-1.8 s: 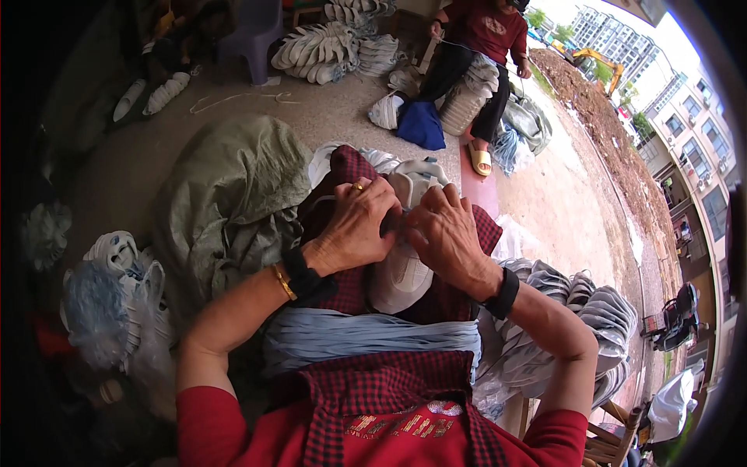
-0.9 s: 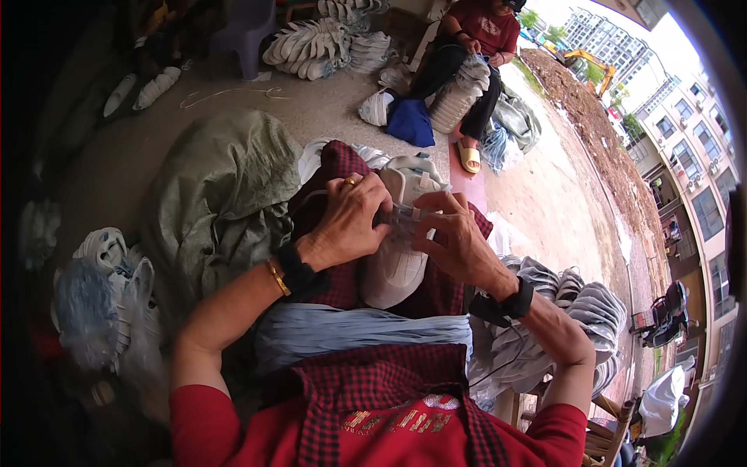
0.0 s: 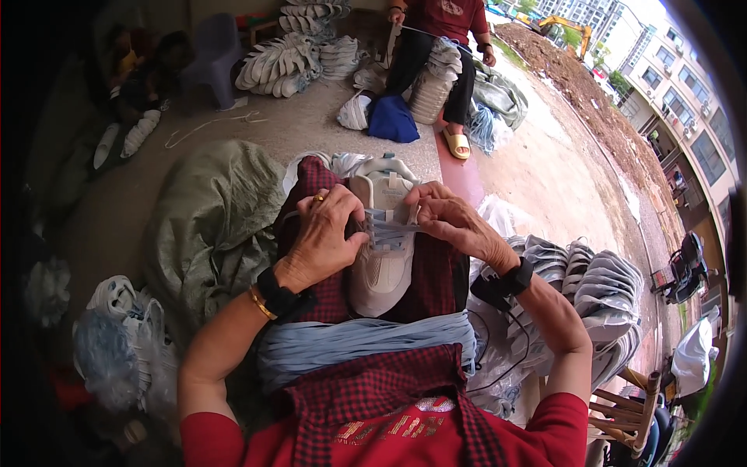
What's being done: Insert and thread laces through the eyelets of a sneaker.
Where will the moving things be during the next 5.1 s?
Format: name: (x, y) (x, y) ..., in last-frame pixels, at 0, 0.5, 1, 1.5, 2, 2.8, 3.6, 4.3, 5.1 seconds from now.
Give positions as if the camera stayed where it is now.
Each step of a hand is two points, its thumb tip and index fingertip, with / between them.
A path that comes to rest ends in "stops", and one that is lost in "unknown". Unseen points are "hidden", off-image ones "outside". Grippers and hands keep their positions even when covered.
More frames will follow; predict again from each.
white sneaker upper with blue accents: (383, 243) (383, 238) (384, 239) (384, 236) (380, 236) (383, 237) (382, 234) (421, 242) (381, 236)
light blue shoelace: (388, 229) (384, 231) (384, 230) (379, 226) (377, 228) (383, 228) (382, 226) (423, 230) (381, 227)
left hand: (361, 236)/(357, 216) (365, 223)/(357, 215) (357, 209)/(352, 200) (303, 192)/(296, 196) (352, 208)/(348, 201) (345, 211)/(364, 207) (291, 196)/(297, 184) (79, 181)/(82, 169) (314, 176)/(318, 166)
right hand: (418, 224)/(422, 228) (563, 146)/(559, 130) (411, 242)/(414, 229) (425, 225)/(420, 206) (404, 212)/(400, 203) (405, 222)/(403, 215) (469, 206)/(471, 204) (629, 221)/(628, 218) (419, 203)/(418, 201)

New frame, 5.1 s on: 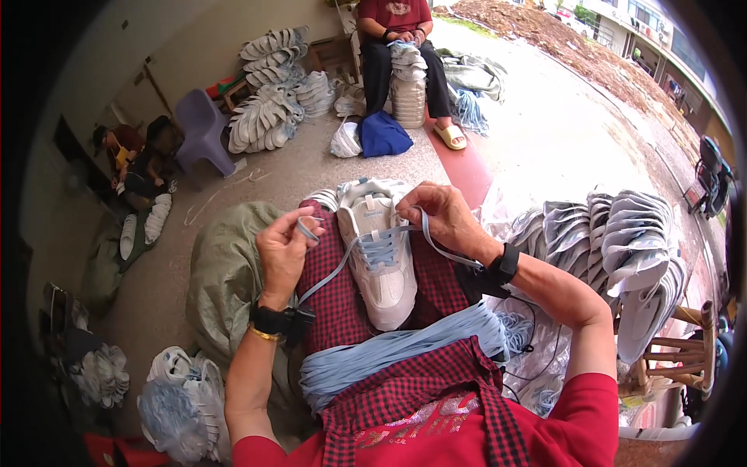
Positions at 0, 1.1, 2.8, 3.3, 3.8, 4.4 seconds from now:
left hand: (305, 220)/(307, 210) (350, 239)/(348, 236) (362, 174)/(364, 175) (327, 110)/(338, 127) (295, 23)/(310, 41) (303, 246)/(292, 237)
right hand: (405, 214)/(404, 213) (410, 231)/(410, 224) (376, 103)/(370, 123) (353, 91)/(349, 107) (341, 195)/(335, 201) (450, 197)/(458, 200)

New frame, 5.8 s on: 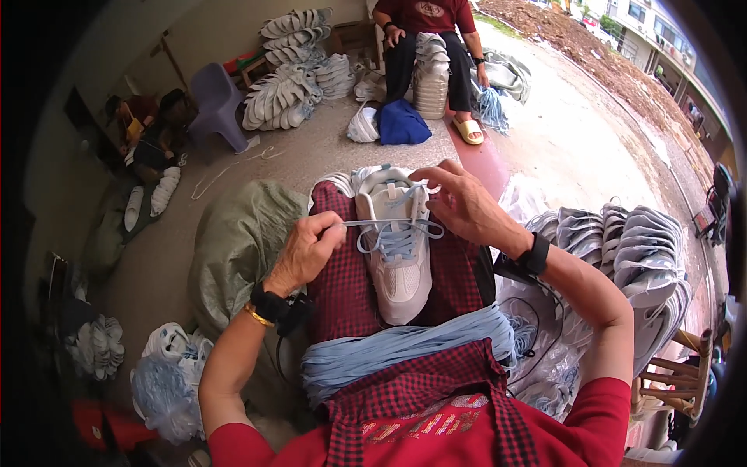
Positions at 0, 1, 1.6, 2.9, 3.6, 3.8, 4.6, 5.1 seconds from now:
left hand: (344, 230)/(336, 242) (355, 239)/(340, 238) (355, 226)/(355, 207) (327, 210)/(338, 202) (123, 215)/(122, 203) (109, 232)/(103, 213) (362, 217)/(365, 208) (360, 218)/(360, 212)
right hand: (435, 203)/(418, 179) (395, 207)/(397, 198) (454, 190)/(444, 169) (487, 187)/(478, 180) (633, 153)/(633, 153) (646, 136)/(642, 129) (427, 216)/(431, 207) (424, 216)/(420, 204)

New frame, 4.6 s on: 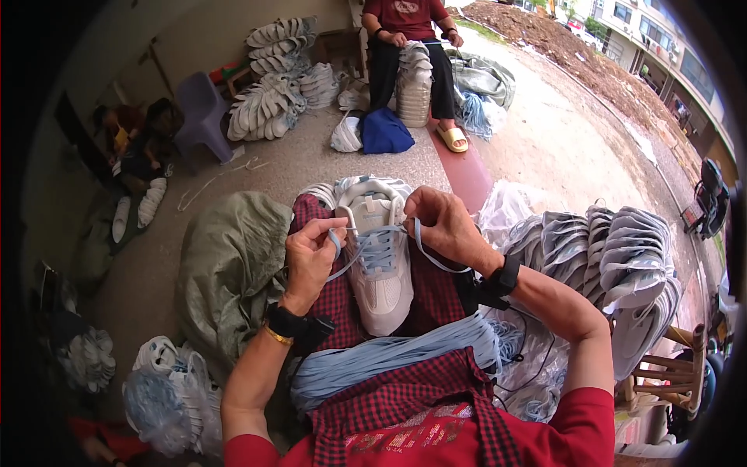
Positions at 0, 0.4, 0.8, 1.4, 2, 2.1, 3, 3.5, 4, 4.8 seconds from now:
left hand: (342, 229)/(345, 220) (340, 231)/(341, 225) (340, 233)/(339, 231) (351, 230)/(346, 228) (295, 213)/(313, 215) (327, 213)/(336, 214) (346, 245)/(334, 244) (365, 206)/(365, 202) (380, 217)/(381, 212) (371, 221)/(372, 216)
right hand: (407, 227)/(410, 218) (403, 227)/(399, 215) (407, 223)/(398, 216) (366, 225)/(358, 217) (459, 149)/(458, 149) (513, 163)/(505, 161) (517, 166)/(510, 169) (400, 219)/(391, 199) (397, 229)/(397, 208) (394, 230)/(396, 208)

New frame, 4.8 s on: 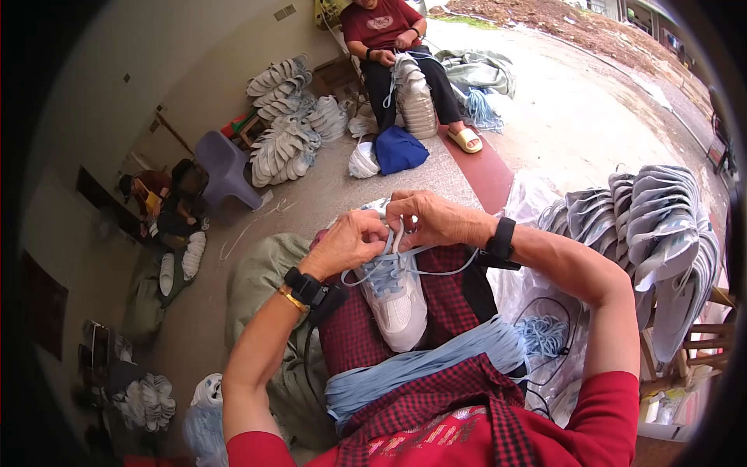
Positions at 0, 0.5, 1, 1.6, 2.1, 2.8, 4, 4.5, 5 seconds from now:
left hand: (381, 245)/(381, 240) (260, 265)/(257, 263) (291, 266)/(287, 252) (334, 261)/(332, 253) (276, 275)/(275, 268) (366, 227)/(371, 218) (384, 243)/(390, 234) (315, 234)/(318, 231) (310, 264)/(310, 254)
right hand: (403, 249)/(400, 229) (415, 224)/(388, 210) (409, 227)/(385, 207) (414, 234)/(415, 219) (492, 189)/(488, 187) (414, 223)/(413, 221) (410, 240)/(413, 232) (399, 237)/(407, 241) (404, 228)/(390, 227)

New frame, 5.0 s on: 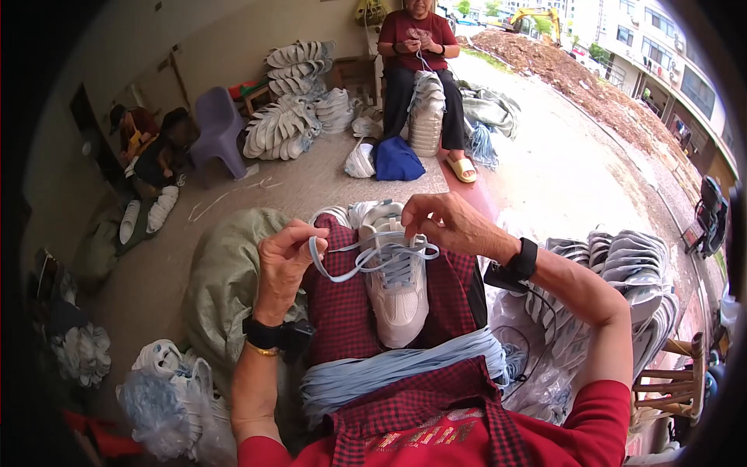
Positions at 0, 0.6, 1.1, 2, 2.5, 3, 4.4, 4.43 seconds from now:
white sneaker upper with blue accents: (396, 274) (399, 278) (398, 280) (395, 273) (394, 269) (441, 219) (450, 184) (446, 187)
light blue shoelace: (393, 260) (398, 269) (395, 271) (394, 265) (395, 256) (454, 196) (469, 169) (465, 171)
white sneaker upper with blue accents: hidden hidden hidden hidden hidden (395, 280) (175, 263) (179, 261)
left hand: (330, 240)/(330, 230) (368, 244)/(368, 240) (371, 244)/(367, 243) (350, 245)/(345, 242) (325, 274)/(326, 248) (352, 239)/(355, 227) (135, 259)/(142, 245) (138, 252)/(147, 240)
right hand: (425, 229)/(412, 225) (390, 236)/(374, 220) (385, 244)/(374, 226) (436, 220)/(436, 213) (396, 218)/(393, 212) (457, 188)/(447, 170) (480, 147)/(470, 150) (473, 146)/(462, 151)

